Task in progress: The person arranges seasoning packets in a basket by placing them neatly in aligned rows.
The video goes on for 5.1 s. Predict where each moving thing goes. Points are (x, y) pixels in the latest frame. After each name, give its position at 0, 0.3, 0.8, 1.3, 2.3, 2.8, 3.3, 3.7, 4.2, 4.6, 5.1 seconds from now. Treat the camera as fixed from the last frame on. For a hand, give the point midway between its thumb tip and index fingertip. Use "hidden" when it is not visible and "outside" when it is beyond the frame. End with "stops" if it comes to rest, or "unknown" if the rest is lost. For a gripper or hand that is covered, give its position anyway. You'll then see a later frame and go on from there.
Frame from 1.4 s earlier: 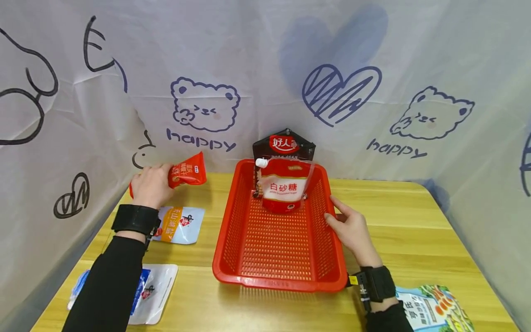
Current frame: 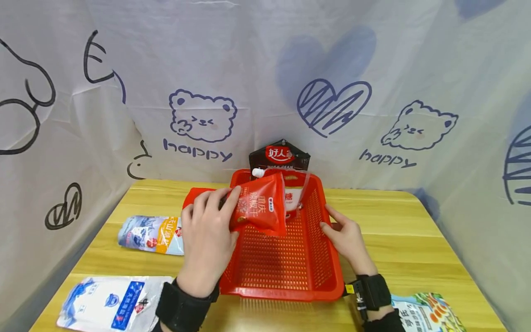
red dried chili pouch: (239, 207) (254, 217) (263, 222) (263, 223) (271, 225) (276, 229) (275, 231) (278, 234) (280, 231) (282, 224) (284, 228)
left hand: (240, 203) (256, 213) (263, 216) (263, 216) (272, 219) (276, 228) (267, 223) (269, 229) (269, 226) (268, 223) (271, 227)
right hand: (319, 210) (319, 210) (321, 209) (329, 199) (293, 214) (297, 215) (296, 219) (295, 224) (301, 216) stops

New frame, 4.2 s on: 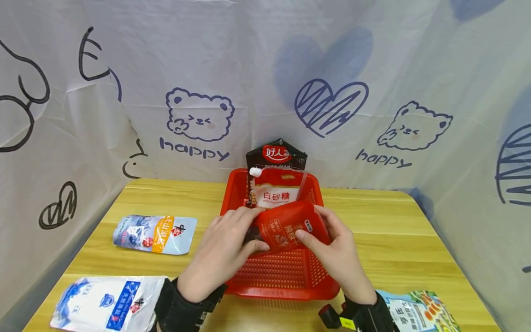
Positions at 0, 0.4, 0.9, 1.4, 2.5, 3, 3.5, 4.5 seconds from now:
red dried chili pouch: (277, 231) (279, 223) (281, 227) (282, 234) (282, 204) (279, 209) stops
left hand: (266, 225) (266, 222) (268, 226) (270, 227) (224, 209) (226, 217) stops
right hand: (298, 215) (303, 212) (299, 213) (298, 217) (294, 195) (288, 196) (288, 195) (314, 180)

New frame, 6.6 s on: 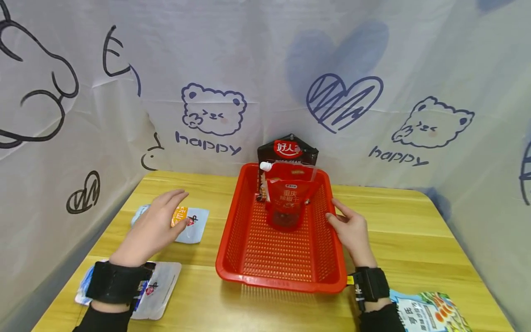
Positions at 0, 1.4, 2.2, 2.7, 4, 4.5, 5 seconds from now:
white salt pouch with blue label: (146, 289) (131, 284) (155, 256) (168, 216) (257, 220) (262, 222) (261, 224)
left hand: (190, 206) (142, 272) (157, 245) (165, 210) (257, 212) (265, 214) (266, 214)
right hand: (325, 203) (325, 204) (325, 204) (325, 204) (325, 204) (345, 192) (307, 202)

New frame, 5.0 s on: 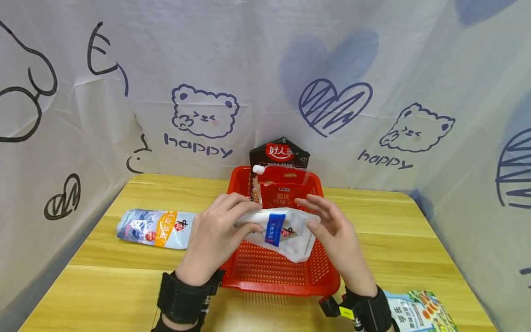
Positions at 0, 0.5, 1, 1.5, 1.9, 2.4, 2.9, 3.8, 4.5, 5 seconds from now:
white salt pouch with blue label: (269, 229) (274, 231) (277, 231) (278, 234) (277, 237) (277, 233) (274, 225) (279, 228) (279, 218) (272, 221)
left hand: (262, 217) (267, 220) (269, 220) (273, 224) (271, 226) (265, 220) (258, 215) (254, 219) (228, 211) (229, 222)
right hand: (303, 205) (283, 219) (286, 220) (286, 227) (283, 228) (295, 217) (298, 214) (295, 214) (290, 204) (282, 206)

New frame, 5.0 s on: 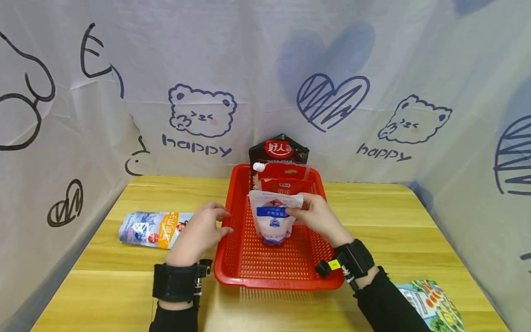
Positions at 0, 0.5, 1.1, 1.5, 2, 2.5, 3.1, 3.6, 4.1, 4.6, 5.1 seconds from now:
light blue Heinz salad dressing pouch: (420, 303) (420, 303) (420, 303) (420, 303) (420, 303) (420, 303) (419, 304) (416, 300) (410, 277) (401, 258) (387, 241)
right hand: (283, 203) (286, 206) (296, 203) (327, 197) (358, 238) (380, 282) (381, 285) (379, 276) (381, 257) (379, 239) (363, 226)

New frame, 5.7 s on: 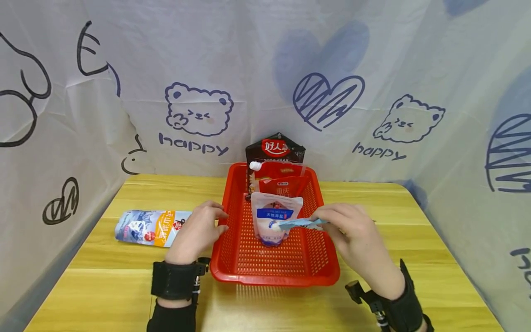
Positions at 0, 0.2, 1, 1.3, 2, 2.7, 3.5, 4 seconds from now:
light blue Heinz salad dressing pouch: (315, 225) (304, 230) (285, 233) (284, 235) (280, 235) (278, 232) (270, 234) (275, 233)
left hand: (227, 219) (227, 219) (260, 228) (265, 232) (260, 225) (261, 216) (259, 219) (249, 216)
right hand: (312, 219) (300, 220) (284, 224) (279, 226) (279, 225) (283, 216) (289, 213) (289, 209)

